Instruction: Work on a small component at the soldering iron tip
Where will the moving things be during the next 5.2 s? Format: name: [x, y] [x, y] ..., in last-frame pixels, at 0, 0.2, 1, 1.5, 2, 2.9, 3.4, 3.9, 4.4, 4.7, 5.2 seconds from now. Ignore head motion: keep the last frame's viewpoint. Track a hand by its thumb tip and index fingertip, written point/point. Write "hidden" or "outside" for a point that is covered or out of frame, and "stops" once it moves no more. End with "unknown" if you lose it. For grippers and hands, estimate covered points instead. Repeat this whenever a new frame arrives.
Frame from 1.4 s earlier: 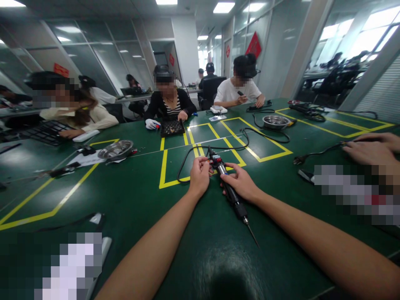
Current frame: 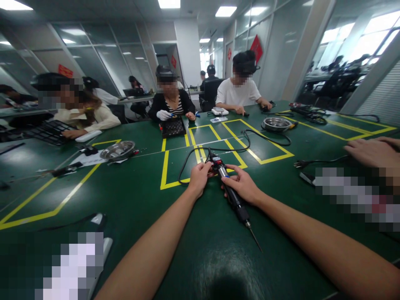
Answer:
black corded electric screwdriver: [231, 193] [232, 191] [233, 193] [255, 171] [251, 173] [227, 193] [231, 196] [231, 195] stops
left hand: [211, 161]/[211, 167] [209, 160]/[210, 164] [215, 161]/[216, 161] [217, 168]/[217, 164] [218, 169]/[217, 165] [217, 164]/[212, 158] [215, 162]/[212, 154] [213, 163]/[213, 160] [213, 162]/[212, 162] [212, 161]/[211, 163] [212, 160]/[213, 159]
right hand: [223, 178]/[224, 166] [223, 177]/[224, 166] [222, 189]/[216, 167] [245, 162]/[241, 153] [241, 164]/[239, 153] [218, 183]/[223, 164] stops

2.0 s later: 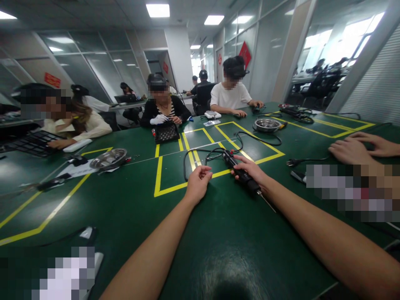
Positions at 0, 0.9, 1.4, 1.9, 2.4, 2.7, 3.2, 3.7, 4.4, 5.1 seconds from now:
black corded electric screwdriver: [244, 176] [221, 197] [225, 200] [226, 199] [226, 196] [226, 197] [227, 196] [227, 196] [227, 197] [247, 171]
left hand: [212, 173]/[211, 170] [211, 169]/[206, 163] [208, 167]/[205, 159] [206, 168]/[206, 165] [206, 167]/[205, 167] [205, 166]/[204, 168] [205, 165]/[206, 164] [207, 166]/[209, 165] [208, 165]/[209, 165] [213, 172]/[213, 169]
right hand: [234, 168]/[232, 156] [212, 187]/[216, 168] [213, 188]/[216, 171] [213, 187]/[216, 171] [214, 186]/[217, 171] [214, 186]/[216, 171] [214, 188]/[216, 171] [215, 188]/[216, 172] [215, 193]/[211, 170] [236, 164]/[235, 155]

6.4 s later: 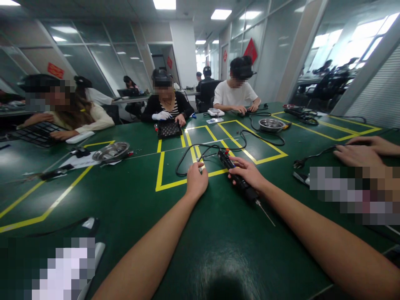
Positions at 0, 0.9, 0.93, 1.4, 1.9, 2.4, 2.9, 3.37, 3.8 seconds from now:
black corded electric screwdriver: [240, 180] [229, 191] stops
left hand: [207, 168]/[206, 164] [215, 165]/[210, 159] [215, 165]/[210, 159] [212, 165]/[212, 156] [210, 164]/[210, 161] [212, 164]/[209, 162] [208, 161]/[208, 164] [208, 161]/[206, 161] [209, 163]/[210, 160]
right hand: [229, 171]/[227, 157] [216, 181]/[218, 167] [217, 181]/[218, 167] [216, 182]/[218, 167] [216, 180]/[219, 167] [216, 181]/[219, 167] stops

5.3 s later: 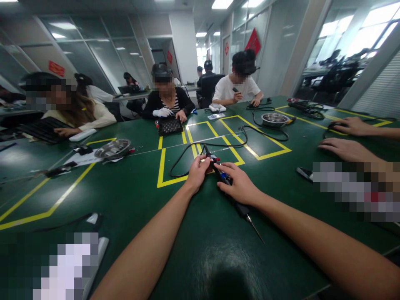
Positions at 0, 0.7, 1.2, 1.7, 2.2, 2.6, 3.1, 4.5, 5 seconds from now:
black corded electric screwdriver: [232, 190] [254, 160] [252, 161] [233, 180] [227, 188] stops
left hand: [211, 158]/[209, 157] [215, 165]/[214, 166] [215, 166]/[215, 168] [213, 165]/[214, 162] [215, 160]/[206, 151] [215, 162]/[206, 151] [213, 160]/[207, 152] [207, 159]/[207, 159] [206, 158]/[206, 158]
right hand: [219, 184]/[214, 164] [248, 153]/[248, 147] [245, 153]/[246, 146] [222, 175]/[220, 157] [219, 181]/[213, 163] [215, 182]/[217, 164] stops

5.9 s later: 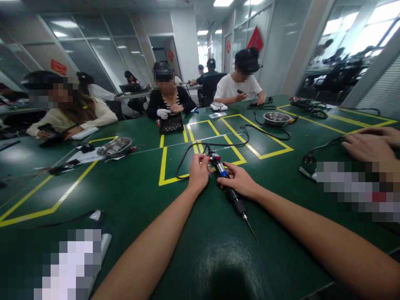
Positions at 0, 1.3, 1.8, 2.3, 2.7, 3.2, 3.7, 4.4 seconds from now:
left hand: [208, 157]/[207, 158] [208, 157]/[208, 157] [205, 155]/[206, 158] [208, 157]/[209, 165] [209, 158]/[210, 163] [208, 159]/[209, 165] [210, 160]/[210, 165] [212, 157]/[215, 159]

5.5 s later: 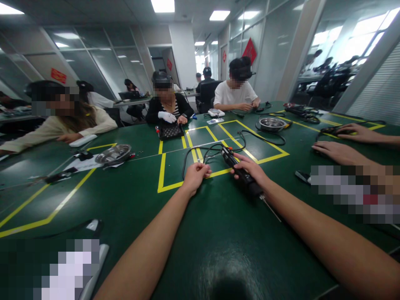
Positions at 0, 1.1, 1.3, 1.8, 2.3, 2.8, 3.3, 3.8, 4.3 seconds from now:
black corded electric screwdriver: [244, 176] [233, 187] [231, 190] [231, 191] [231, 194] [231, 194] [249, 170] [244, 176] [230, 188]
left hand: [211, 166]/[208, 168] [214, 162]/[210, 153] [213, 163]/[212, 155] [213, 163]/[210, 162] [211, 161]/[212, 162] [210, 161]/[211, 164] [209, 165]/[207, 167] [204, 167]/[204, 170] [197, 165]/[199, 167]
right hand: [234, 167]/[232, 155] [225, 183]/[217, 164] [223, 186]/[214, 167] [224, 184]/[216, 167] [222, 186]/[214, 168] [220, 189]/[213, 168] [239, 161]/[238, 153] [234, 167]/[235, 157] [221, 183]/[220, 164]

